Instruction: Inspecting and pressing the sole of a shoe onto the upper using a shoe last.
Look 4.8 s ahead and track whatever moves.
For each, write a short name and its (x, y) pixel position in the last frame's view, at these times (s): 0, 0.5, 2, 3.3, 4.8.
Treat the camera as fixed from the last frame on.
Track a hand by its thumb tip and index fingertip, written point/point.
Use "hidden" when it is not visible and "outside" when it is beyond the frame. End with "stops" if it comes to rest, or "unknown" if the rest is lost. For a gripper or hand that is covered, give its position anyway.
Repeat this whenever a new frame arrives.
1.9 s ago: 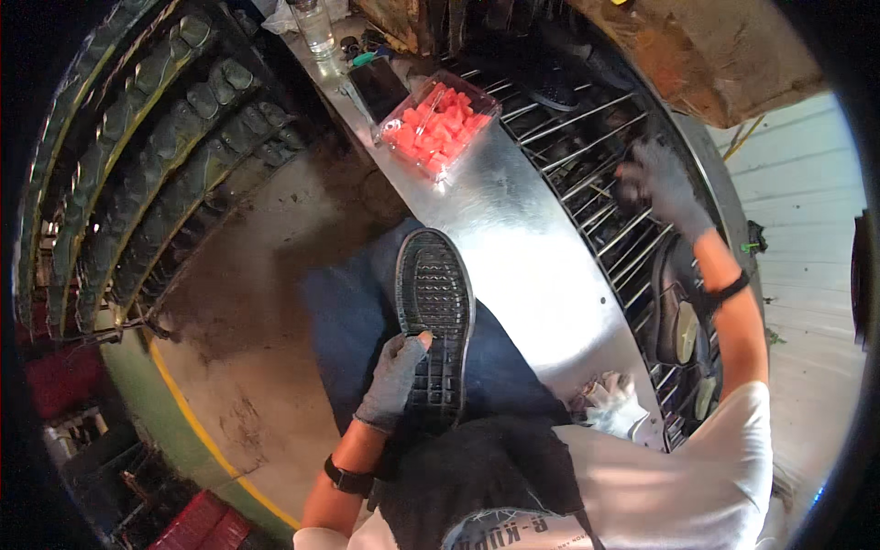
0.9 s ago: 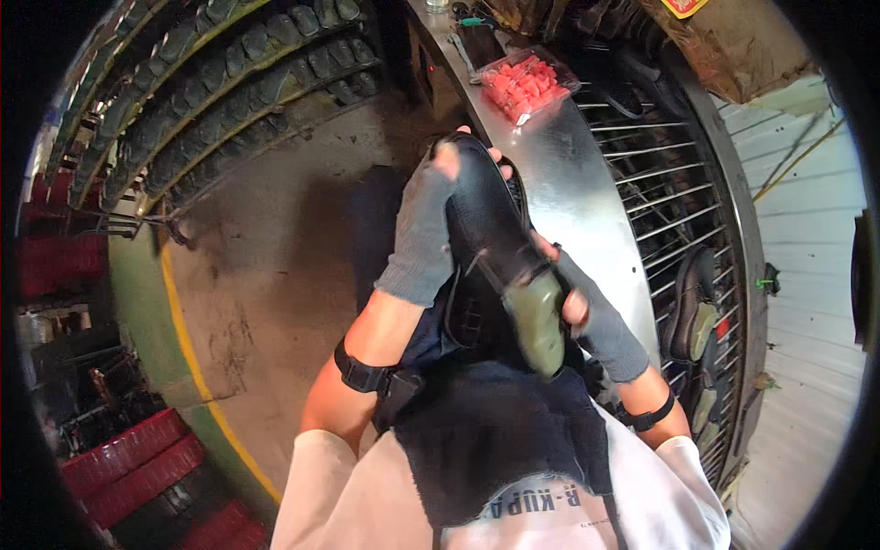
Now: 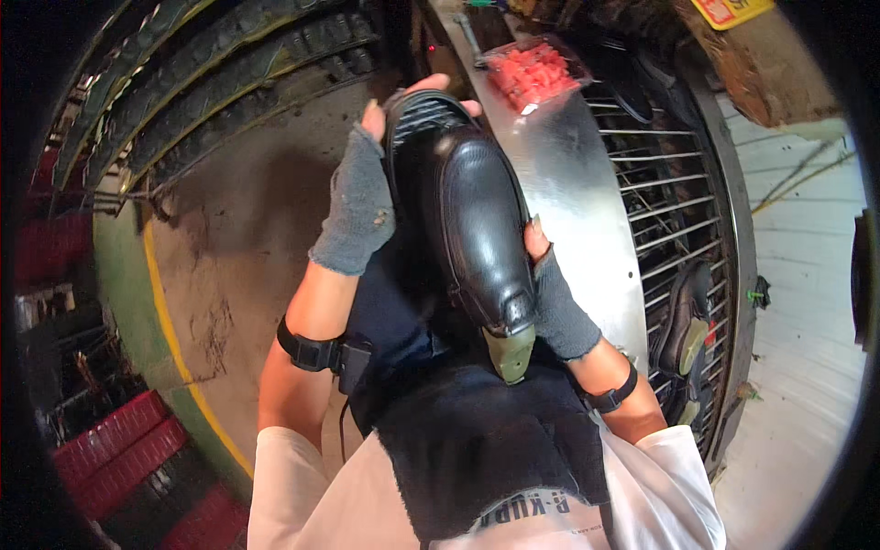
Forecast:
black rubber sole: (417, 172) (411, 177) (469, 238) (447, 235) (462, 264)
black leather shoe upper on green last: (484, 247) (475, 248) (542, 303) hidden (454, 175)
left hand: (376, 98)/(448, 81) (427, 131)/(462, 94) (543, 297)/(516, 177) (429, 288)/(462, 280) (449, 199)/(437, 161)
right hand: (541, 211)/(472, 223) (531, 215)/(469, 227) (526, 280)/(525, 182) (483, 203)/(482, 173) (475, 196)/(478, 172)

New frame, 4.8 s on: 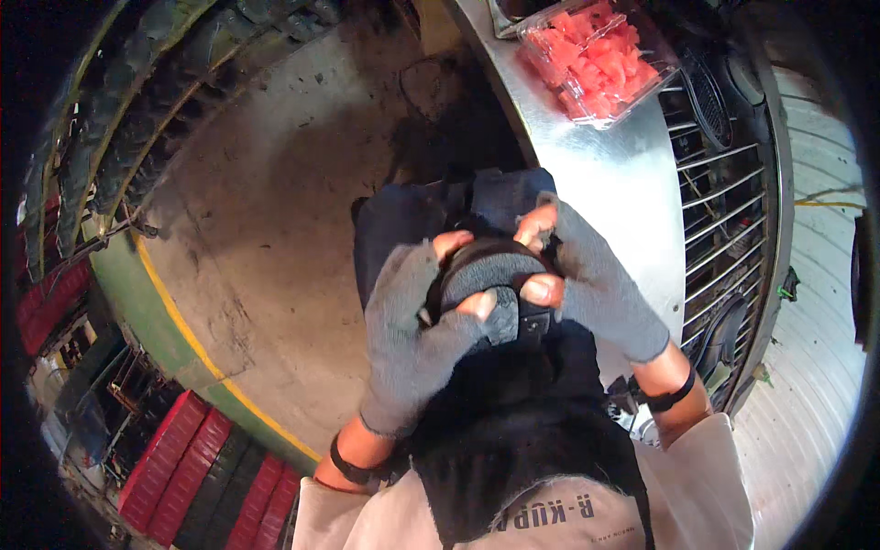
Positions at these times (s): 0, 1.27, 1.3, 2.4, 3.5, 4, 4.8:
black rubber sole: (495, 302) (542, 430) (535, 425) (438, 440) (663, 272) hidden hidden
black leather shoe upper on green last: (488, 253) (476, 476) (476, 469) (530, 445) (703, 275) hidden hidden
left hand: (485, 298)/(461, 234) outside/(480, 541) outside/(454, 533) outside/(345, 367) (554, 420)/(579, 372) outside unknown
right hand: (521, 290)/(521, 238) (603, 489)/(540, 433) (599, 485)/(540, 427) (584, 378)/(509, 356) (734, 303)/(680, 255) (697, 258)/(700, 243) (654, 170)/(661, 147)

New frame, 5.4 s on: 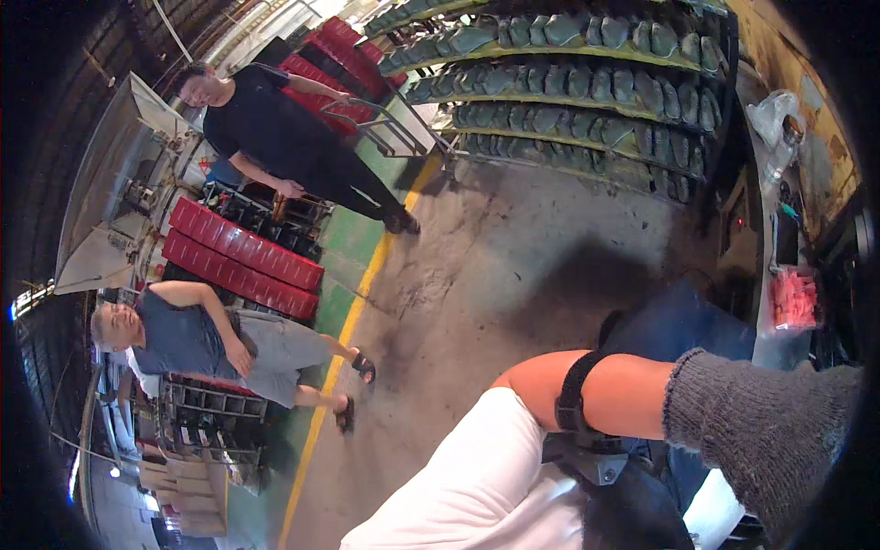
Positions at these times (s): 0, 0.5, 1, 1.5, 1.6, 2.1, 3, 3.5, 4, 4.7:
black rubber sole: (826, 393) (826, 393) (826, 393) (826, 393) (826, 393) (826, 393) (826, 393) (826, 393) (826, 404) (758, 457)

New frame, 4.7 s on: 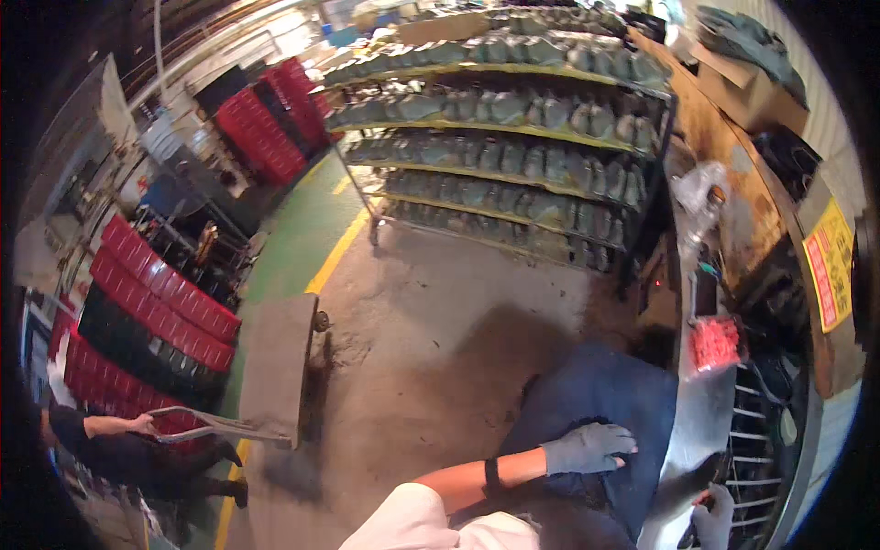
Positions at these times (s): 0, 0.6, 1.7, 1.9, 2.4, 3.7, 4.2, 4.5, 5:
black rubber sole: (704, 477) (538, 369) (466, 385) (519, 364) (586, 382) (628, 393) (652, 449) (637, 442) (631, 434)
black leather shoe upper on green last: (792, 430) (792, 430) (792, 430) (792, 430) (792, 430) hidden (787, 473) hidden hidden
left hand: (616, 468)/(636, 446) (551, 407)/(550, 394) (489, 393)/(491, 375) (517, 390)/(520, 375) (542, 390)/(550, 375) (627, 398)/(635, 397) (633, 447)/(635, 442) (640, 439)/(635, 438) (630, 432)/(627, 431)
right hand: (699, 509)/(707, 490) (628, 391)/(622, 373) (568, 366)/(568, 340) (611, 365)/(615, 337) (692, 445)/(711, 425) (740, 489)/(762, 469) (741, 479)/(764, 473) (738, 484)/(763, 482) (734, 459)/(762, 455)

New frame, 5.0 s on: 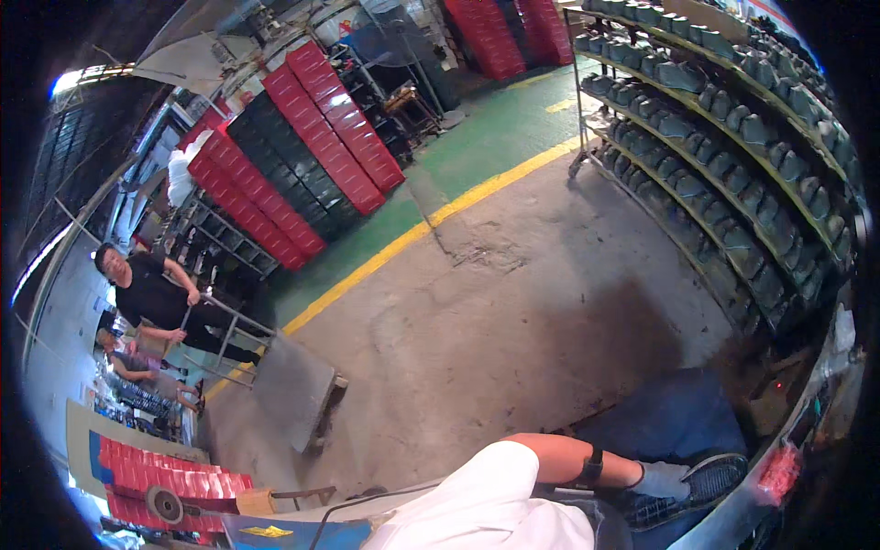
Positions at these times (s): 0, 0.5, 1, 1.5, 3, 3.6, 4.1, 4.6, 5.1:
black rubber sole: (687, 492) (678, 439) (679, 433) (680, 432) (685, 494) (677, 505) (683, 503) (684, 512) (664, 502)
black leather shoe upper on green last: hidden hidden hidden hidden outside hidden hidden outside (687, 522)
left hand: (684, 490)/(680, 487) (669, 447)/(672, 437) (674, 435)/(675, 429) (670, 435)/(669, 430) (669, 489)/(670, 485) (677, 513)/(676, 510) (674, 500)/(669, 506) (705, 470)/(720, 452) (740, 478)/(730, 507)
right hand: outside (731, 483)/(756, 486) (739, 458)/(765, 454) (733, 444)/(760, 436) unknown

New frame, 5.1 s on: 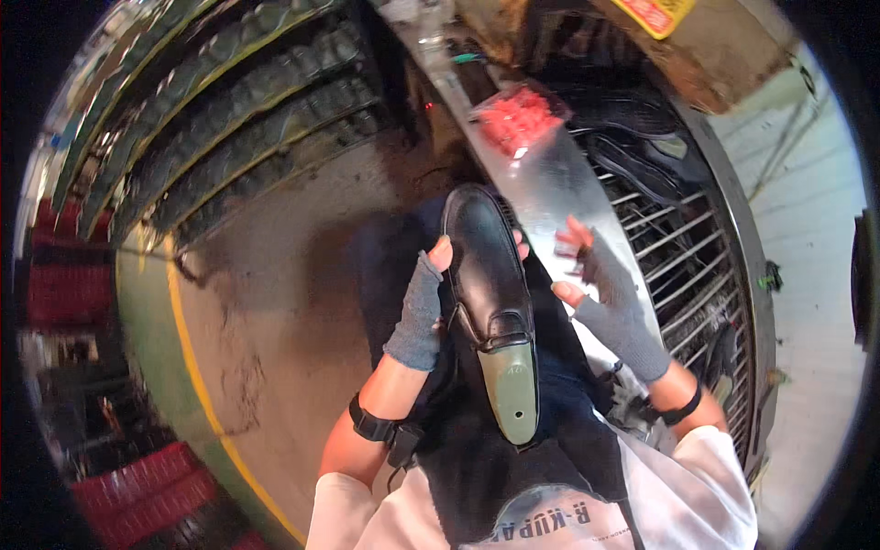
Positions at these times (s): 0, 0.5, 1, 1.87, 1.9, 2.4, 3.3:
black rubber sole: (487, 294) (481, 300) (434, 264) (404, 244) (403, 246) (390, 266) (475, 266)
black leather shoe upper on green last: (492, 309) (561, 258) (547, 253) (470, 290) (470, 291) (418, 342) (542, 318)
left hand: (448, 231)/(505, 224) (474, 219)/(470, 202) (362, 177)/(416, 155) (406, 203)/(438, 168) (423, 211)/(441, 169) (353, 340)/(329, 221) (530, 312)/(491, 216)
right hand: (560, 283)/(565, 231) (598, 231)/(554, 240) (589, 227)/(517, 257) (512, 263)/(470, 290) (512, 264)/(471, 291) (461, 313)/(479, 337) (525, 307)/(492, 214)

